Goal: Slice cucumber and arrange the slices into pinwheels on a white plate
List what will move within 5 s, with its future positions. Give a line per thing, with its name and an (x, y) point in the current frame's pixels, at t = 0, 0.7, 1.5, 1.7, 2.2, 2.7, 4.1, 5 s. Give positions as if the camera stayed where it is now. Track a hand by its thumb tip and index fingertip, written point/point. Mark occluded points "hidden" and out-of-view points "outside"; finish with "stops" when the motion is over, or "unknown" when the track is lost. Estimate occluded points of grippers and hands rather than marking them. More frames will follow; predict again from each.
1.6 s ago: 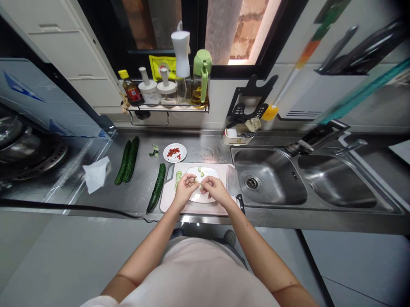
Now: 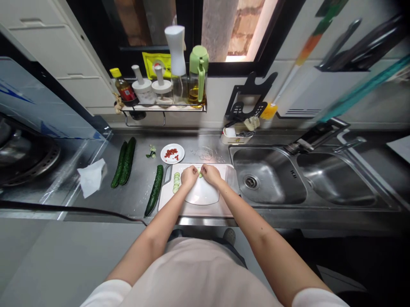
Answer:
left hand: (196, 173)/(197, 172) (195, 173)/(197, 172) (195, 173)/(196, 172) (195, 173)/(196, 172) (199, 172)/(197, 172) (198, 172)/(196, 172) (197, 172)/(196, 171) (196, 182)/(194, 181)
right hand: (203, 171)/(202, 170) (202, 170)/(201, 170) (203, 171)/(202, 169) (205, 169)/(204, 168) (205, 171)/(207, 171) (205, 172)/(207, 171) (203, 174)/(205, 173) (205, 177)/(207, 178)

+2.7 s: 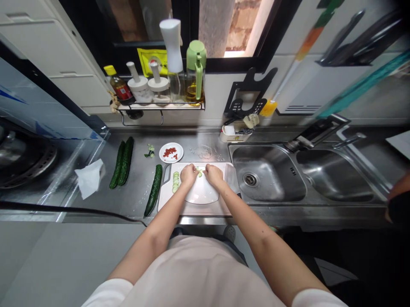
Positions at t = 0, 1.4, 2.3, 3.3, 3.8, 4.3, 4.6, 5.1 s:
thin cucumber slice: hidden hidden hidden (174, 188) (175, 189) (183, 188) (190, 187) (194, 187)
left hand: (198, 171)/(196, 171) (197, 171)/(195, 170) (195, 181)/(194, 180) (174, 192)/(171, 190) (173, 191)/(173, 190) (183, 187)/(180, 187) (190, 187)/(186, 186) (194, 189)/(191, 187)
right hand: (204, 171)/(206, 170) (202, 172)/(204, 172) (204, 176)/(206, 177) (202, 201)/(203, 203) (204, 199)/(205, 202) (204, 196)/(204, 199) (202, 188)/(202, 190) (196, 186)/(195, 187)

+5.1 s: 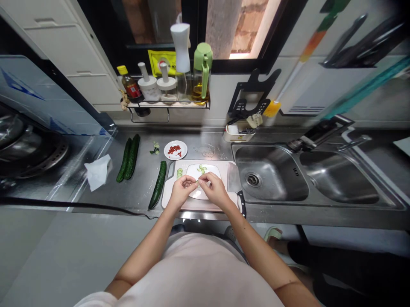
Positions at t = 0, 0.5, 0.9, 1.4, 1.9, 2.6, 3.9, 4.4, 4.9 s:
thin cucumber slice: (197, 182) (197, 182) (198, 183) (203, 181) (208, 182) (215, 181) stops
left hand: (198, 183)/(195, 182) (195, 177)/(194, 182) (198, 180)/(194, 178) (204, 183)/(201, 176) (210, 182)/(208, 176) (213, 181)/(213, 175) stops
right hand: (200, 180)/(199, 181) (201, 179)/(200, 181) (201, 182)/(200, 184) (206, 183)/(206, 185) (211, 183)/(211, 185) (218, 182)/(216, 184) stops

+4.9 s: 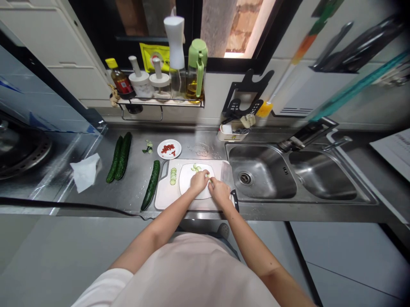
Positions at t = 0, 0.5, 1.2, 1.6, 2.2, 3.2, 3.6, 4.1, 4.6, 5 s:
left hand: (208, 177)/(209, 174) (208, 177)/(209, 174) (208, 177)/(209, 174) (208, 178)/(209, 175) (208, 178)/(208, 176) (208, 178)/(208, 176) (208, 178)/(208, 176) (206, 178)/(206, 176) (180, 188)/(179, 186) (168, 185)/(167, 182)
right hand: (210, 183)/(211, 182) (211, 183)/(211, 181) (212, 183)/(211, 181) (212, 183)/(212, 180) (212, 184)/(211, 182) (212, 183)/(210, 181) (211, 182)/(210, 181) (214, 180)/(213, 177) (211, 192)/(209, 190) (209, 192)/(207, 191)

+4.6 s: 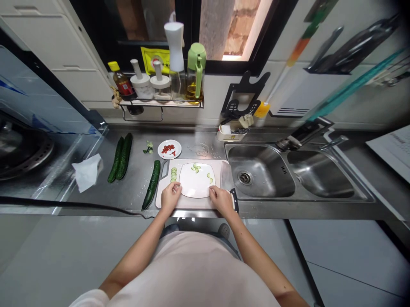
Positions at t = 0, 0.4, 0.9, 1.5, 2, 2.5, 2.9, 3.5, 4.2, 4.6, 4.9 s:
thin cucumber slice: hidden (173, 180) (173, 180) (173, 180) (189, 181) (195, 182) (195, 184) (195, 184) (201, 177) (206, 171) (207, 172)
left hand: (180, 187)/(180, 185) (169, 184)/(168, 181) (173, 182)/(170, 181) (173, 182)/(172, 181) (188, 181)/(183, 177) (190, 178)/(189, 176) (194, 180)/(197, 178) (196, 182)/(194, 175) (203, 176)/(197, 174) (207, 170)/(203, 167) (207, 172)/(204, 169)
right hand: (211, 190)/(209, 189) (209, 190)/(207, 190) (208, 191)/(206, 191) (208, 192)/(205, 191) (205, 181)/(202, 179) (198, 180)/(197, 181) (198, 181)/(198, 182) (197, 182)/(198, 184) (202, 176)/(203, 178) (206, 169)/(208, 171) (207, 172)/(209, 173)

